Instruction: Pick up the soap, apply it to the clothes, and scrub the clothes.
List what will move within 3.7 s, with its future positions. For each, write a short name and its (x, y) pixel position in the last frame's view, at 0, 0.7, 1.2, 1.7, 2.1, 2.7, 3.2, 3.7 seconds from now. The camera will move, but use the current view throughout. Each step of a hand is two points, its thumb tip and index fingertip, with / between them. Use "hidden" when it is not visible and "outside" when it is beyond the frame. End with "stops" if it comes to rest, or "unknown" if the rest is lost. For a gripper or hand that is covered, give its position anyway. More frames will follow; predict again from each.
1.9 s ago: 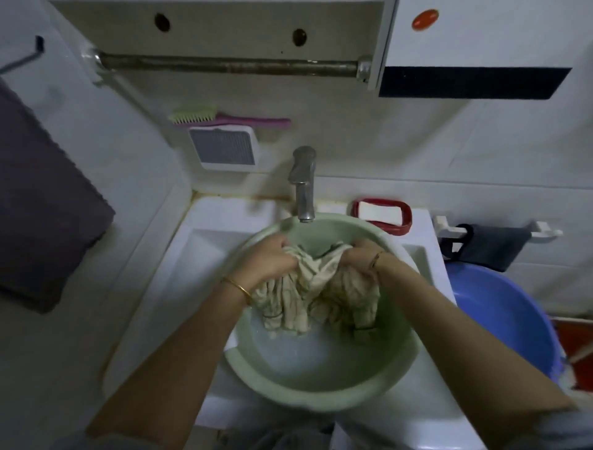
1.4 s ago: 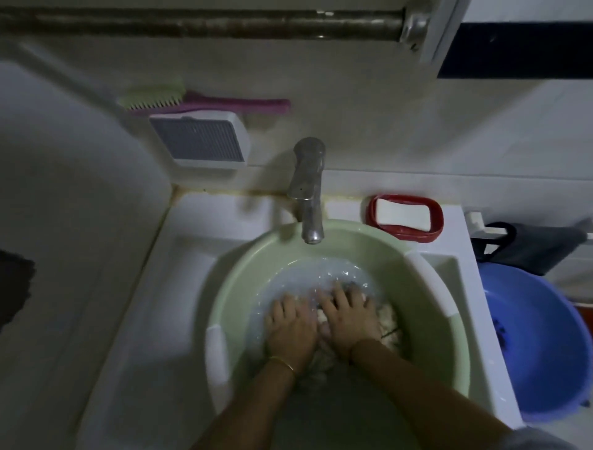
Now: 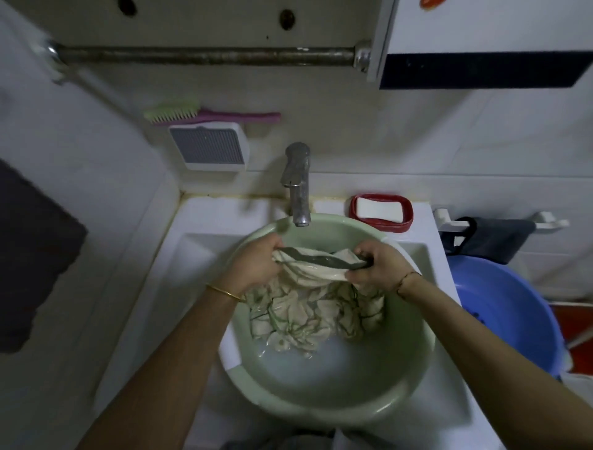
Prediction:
cream garment with green print: (315, 297) (337, 258) (328, 245) (321, 305) (312, 301) (311, 301) (314, 314) (300, 288)
left hand: (284, 265)/(282, 255) (287, 253)/(296, 253) (300, 266)/(331, 266) (319, 315)/(297, 271) (306, 318)/(295, 282) (303, 276)/(314, 281) (307, 314)/(293, 280) (276, 253)/(313, 260)
right hand: (346, 276)/(354, 266) (329, 188)/(317, 189) (333, 181)/(323, 183) (333, 300)/(336, 254) (333, 296)/(342, 272) (307, 264)/(312, 277) (321, 307)/(323, 271) (281, 271)/(292, 279)

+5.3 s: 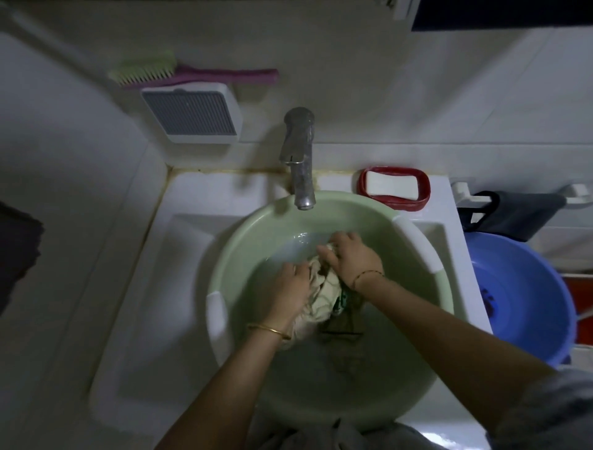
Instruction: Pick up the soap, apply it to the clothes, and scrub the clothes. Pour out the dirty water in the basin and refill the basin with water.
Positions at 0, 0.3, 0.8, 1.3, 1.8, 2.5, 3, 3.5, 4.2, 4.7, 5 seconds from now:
cream garment with green print: (322, 297) (319, 303) (310, 308) (315, 305) (320, 326) (320, 231) (328, 250) (310, 276) (337, 293) (348, 290) (337, 300)
light green plastic basin: (329, 309) (329, 309) (329, 309) (329, 309) (329, 309) (329, 309) (329, 309) (325, 312) (363, 333) (400, 350) (441, 375)
left hand: (303, 261)/(302, 269) (321, 292)/(316, 256) (309, 274)/(289, 271) (309, 282)/(300, 249) (314, 300)/(304, 272) (348, 301)/(308, 241) (282, 223)/(272, 196) (284, 232)/(303, 198) (312, 242)/(334, 208) (315, 230)/(346, 194) (300, 234)/(334, 197)
right hand: (320, 246)/(330, 244) (324, 290)/(325, 261) (330, 292)/(337, 253) (328, 279)/(332, 251) (326, 275)/(336, 267) (312, 154)/(300, 182) (381, 230)/(355, 240) (431, 266)/(420, 239) (437, 245)/(454, 201) (429, 216)/(434, 175) (416, 226)/(410, 181)

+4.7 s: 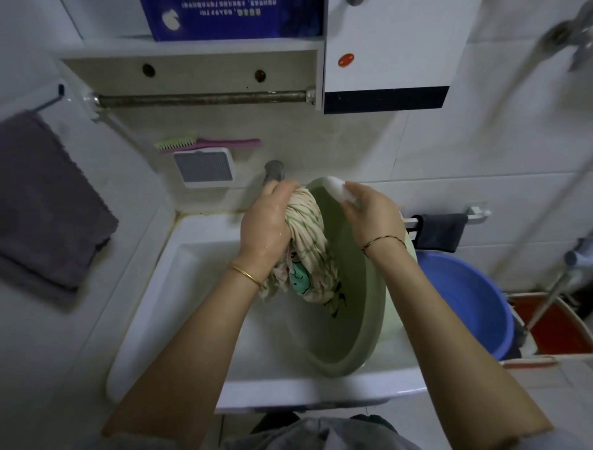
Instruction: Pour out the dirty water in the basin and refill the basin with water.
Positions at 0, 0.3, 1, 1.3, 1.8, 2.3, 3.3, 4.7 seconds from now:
cream garment with green print: (308, 246) (301, 250) (297, 249) (295, 248) (308, 241) (317, 305) (301, 315) (326, 317)
light green plastic basin: (343, 278) (361, 277) (370, 266) (373, 267) (328, 288) (293, 292) (303, 290) (303, 290)
left hand: (285, 209)/(299, 186) (276, 209)/(293, 187) (270, 206)/(287, 183) (269, 202)/(283, 180) (284, 191)/(295, 168) (304, 273)/(304, 259) (273, 171)/(281, 179) (323, 315)/(320, 311)
right hand: (345, 197)/(347, 178) (335, 197)/(331, 178) (325, 196)/(314, 167) (329, 198)/(316, 170) (362, 205)/(368, 193) (370, 254)/(373, 247) (315, 251)/(316, 239) (329, 276)/(330, 279)

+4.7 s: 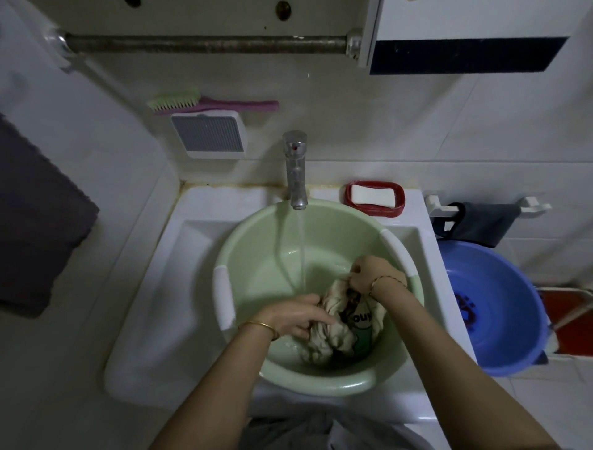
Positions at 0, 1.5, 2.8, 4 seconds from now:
cream garment with green print: (343, 323) (347, 305) (339, 310) (339, 310)
left hand: (340, 325)/(336, 313) (253, 303)/(248, 275) (250, 303)/(238, 269) (258, 300)/(245, 271)
right hand: (350, 275)/(350, 277) (344, 302)/(340, 288) (369, 277)/(367, 242) (365, 276)/(377, 239)

